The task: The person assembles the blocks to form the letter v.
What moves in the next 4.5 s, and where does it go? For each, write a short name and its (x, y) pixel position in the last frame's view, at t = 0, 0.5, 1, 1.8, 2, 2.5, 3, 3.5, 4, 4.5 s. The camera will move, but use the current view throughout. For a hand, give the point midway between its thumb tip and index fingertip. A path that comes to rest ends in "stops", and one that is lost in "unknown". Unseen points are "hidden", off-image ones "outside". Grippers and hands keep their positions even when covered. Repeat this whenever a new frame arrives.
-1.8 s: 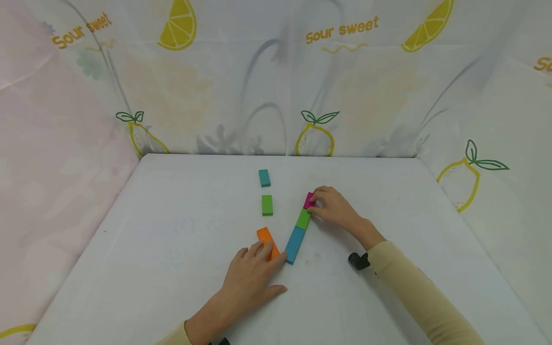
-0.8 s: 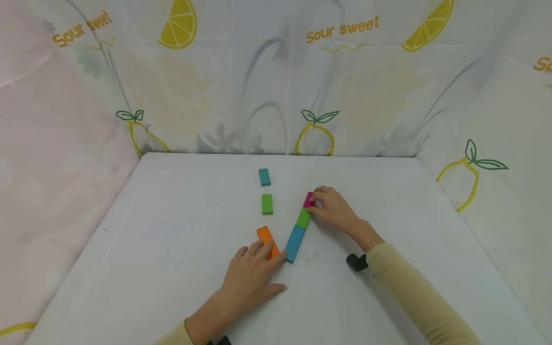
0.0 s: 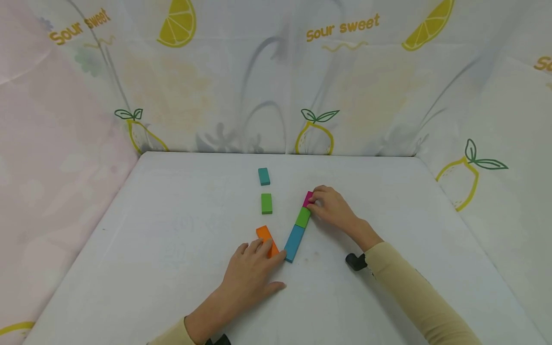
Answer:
left hand: (280, 272) (279, 267) (275, 254) (258, 219) (256, 216) (261, 209) (265, 207) (264, 208) (263, 208) (258, 207)

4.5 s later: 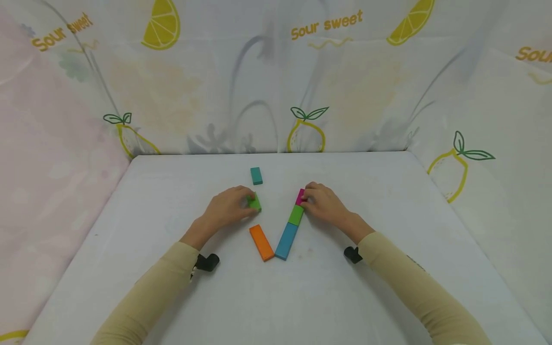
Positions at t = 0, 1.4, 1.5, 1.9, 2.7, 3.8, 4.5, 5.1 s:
small green block: (254, 202) (250, 214) stops
left hand: (250, 207) (246, 220) stops

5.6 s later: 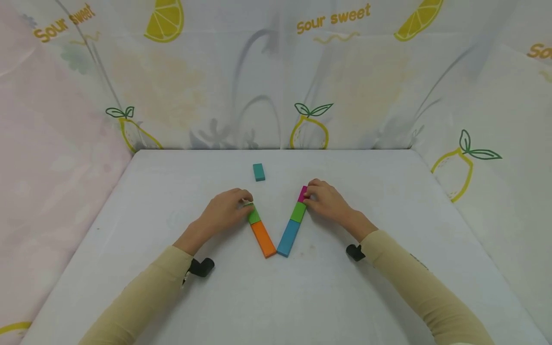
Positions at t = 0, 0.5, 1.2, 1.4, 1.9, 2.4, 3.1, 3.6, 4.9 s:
small teal block: (259, 172) (259, 172) (259, 172) (259, 172) (260, 172) (260, 172) (255, 174) (250, 177) (244, 192)
left hand: (247, 206) (246, 195) (247, 179) (249, 176) (255, 173) (256, 175) (252, 176) (246, 179) (240, 194)

